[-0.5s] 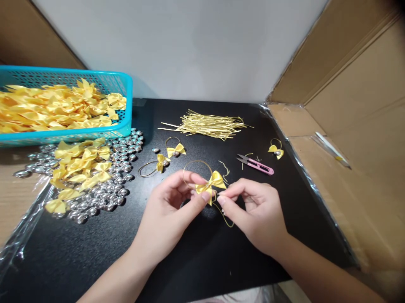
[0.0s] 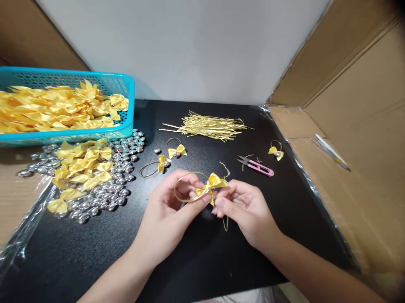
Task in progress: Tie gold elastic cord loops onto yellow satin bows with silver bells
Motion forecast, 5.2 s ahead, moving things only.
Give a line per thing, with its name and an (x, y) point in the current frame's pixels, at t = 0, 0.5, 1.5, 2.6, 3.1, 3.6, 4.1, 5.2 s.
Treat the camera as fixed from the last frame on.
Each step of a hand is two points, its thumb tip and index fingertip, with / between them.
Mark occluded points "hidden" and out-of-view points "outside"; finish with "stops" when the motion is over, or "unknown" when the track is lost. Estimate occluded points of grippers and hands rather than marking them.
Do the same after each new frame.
yellow satin bow with silver bell and gold loop: (209, 186) (209, 184) (183, 168) (181, 168) (194, 175) (200, 180) (202, 181) (202, 185)
long gold cord with needle: (225, 221) (225, 220) (238, 183) hidden (219, 196) (207, 192) (207, 193) hidden
left hand: (210, 194)/(200, 192) (209, 192)/(199, 190) (182, 175)/(173, 174) (178, 173)/(170, 174) (191, 177)/(184, 179) (196, 183)/(191, 185) (198, 184)/(190, 185) (199, 193)/(200, 194)
right hand: (211, 203)/(221, 206) (214, 199)/(219, 204) (255, 188)/(260, 196) unknown

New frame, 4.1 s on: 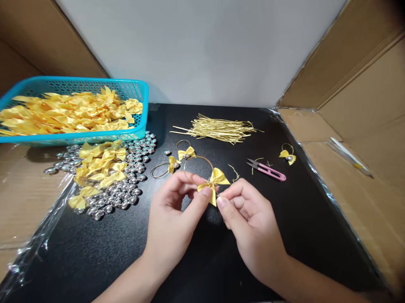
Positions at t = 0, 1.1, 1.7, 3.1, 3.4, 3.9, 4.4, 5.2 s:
yellow satin bow with silver bell and gold loop: (213, 183) (211, 187) (217, 190) (222, 187) (232, 197) (241, 240) (243, 213) (256, 176)
long gold cord with needle: (218, 195) hidden (292, 170) hidden (218, 153) (221, 176) (221, 158) (221, 158)
left hand: (208, 186)/(201, 187) (208, 195)/(209, 196) (215, 199)/(223, 187) (220, 196)/(223, 186) (226, 209)/(231, 192) (234, 245)/(229, 238) (244, 221)/(238, 228) (253, 177)/(257, 171)

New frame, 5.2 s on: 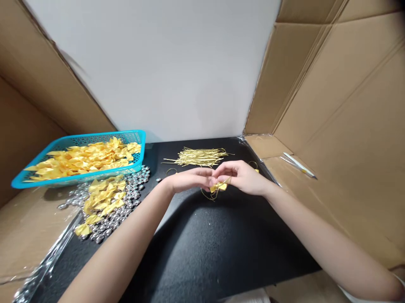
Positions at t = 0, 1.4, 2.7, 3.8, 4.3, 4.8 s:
yellow satin bow with silver bell and gold loop: (218, 186) (210, 192) (204, 198) (203, 197) (201, 200) (188, 186)
long gold cord with needle: (201, 179) (201, 179) (201, 179) (198, 181) (223, 187) (241, 169)
left hand: (216, 187)/(221, 184) (210, 195)/(208, 192) (209, 201)/(201, 196) (199, 191)/(194, 196) (199, 197)/(195, 200) (186, 184)/(181, 188)
right hand: (215, 180)/(214, 178) (210, 200)/(217, 186) (208, 200)/(207, 201) (205, 201)/(205, 206) (233, 171)/(231, 173) (271, 151)/(269, 152)

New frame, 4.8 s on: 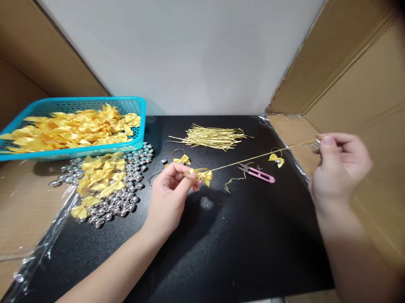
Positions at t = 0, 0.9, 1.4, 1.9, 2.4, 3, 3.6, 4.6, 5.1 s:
yellow satin bow with silver bell and gold loop: (202, 176) (206, 179) (220, 192) (216, 183) (213, 185) (213, 183) (214, 184) (211, 181) (203, 176)
long gold cord with needle: (263, 156) hidden hidden (291, 180) (235, 188) (231, 186) (229, 192) (229, 186) (235, 186)
left hand: (199, 173)/(192, 178) (203, 177)/(200, 181) (212, 204)/(219, 207) (216, 186)/(206, 190) (211, 187)/(206, 180) (213, 188)/(209, 185) (216, 189)/(210, 186) (213, 186)/(207, 184) (204, 180)/(199, 177)

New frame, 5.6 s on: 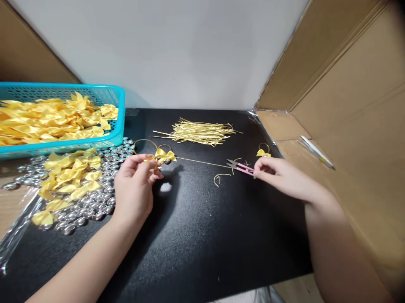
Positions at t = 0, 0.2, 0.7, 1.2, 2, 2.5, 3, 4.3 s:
yellow satin bow with silver bell and gold loop: (155, 162) (147, 160) (147, 164) (148, 162) (194, 176) (204, 184) stops
long gold cord with needle: (212, 164) (208, 161) (205, 153) (210, 151) (216, 180) (222, 177) stops
left hand: (159, 164)/(150, 160) (150, 162)/(139, 159) (146, 161)/(135, 157) (150, 161)/(138, 159) (196, 183)/(187, 179) (203, 192)/(195, 185) (203, 193)/(198, 189) (199, 188)/(197, 192)
right hand: (254, 172)/(257, 177) (257, 168)/(260, 174) (257, 156)/(267, 159) (266, 141)/(271, 142) (225, 175)/(225, 177) (212, 196)/(213, 207) (212, 196)/(216, 208) (207, 196)/(213, 207)

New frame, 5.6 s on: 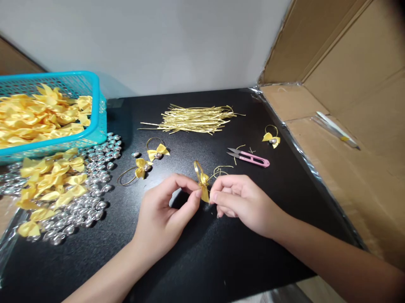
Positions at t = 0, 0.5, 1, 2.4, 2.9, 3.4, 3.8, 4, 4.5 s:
left hand: (196, 193)/(198, 195) (194, 190)/(195, 194) (196, 184)/(195, 189) (194, 188)/(193, 191) (196, 188)/(194, 191) (197, 190)/(196, 187) (199, 188)/(198, 191) (202, 190)/(195, 191) (197, 191)/(197, 194)
right hand: (209, 200)/(216, 206) (202, 194)/(208, 202) (200, 195)/(208, 201) (202, 192)/(207, 198) (200, 196)/(204, 199) (201, 195)/(206, 200) (199, 196)/(202, 199) (196, 200)/(202, 200) (198, 196)/(202, 200)

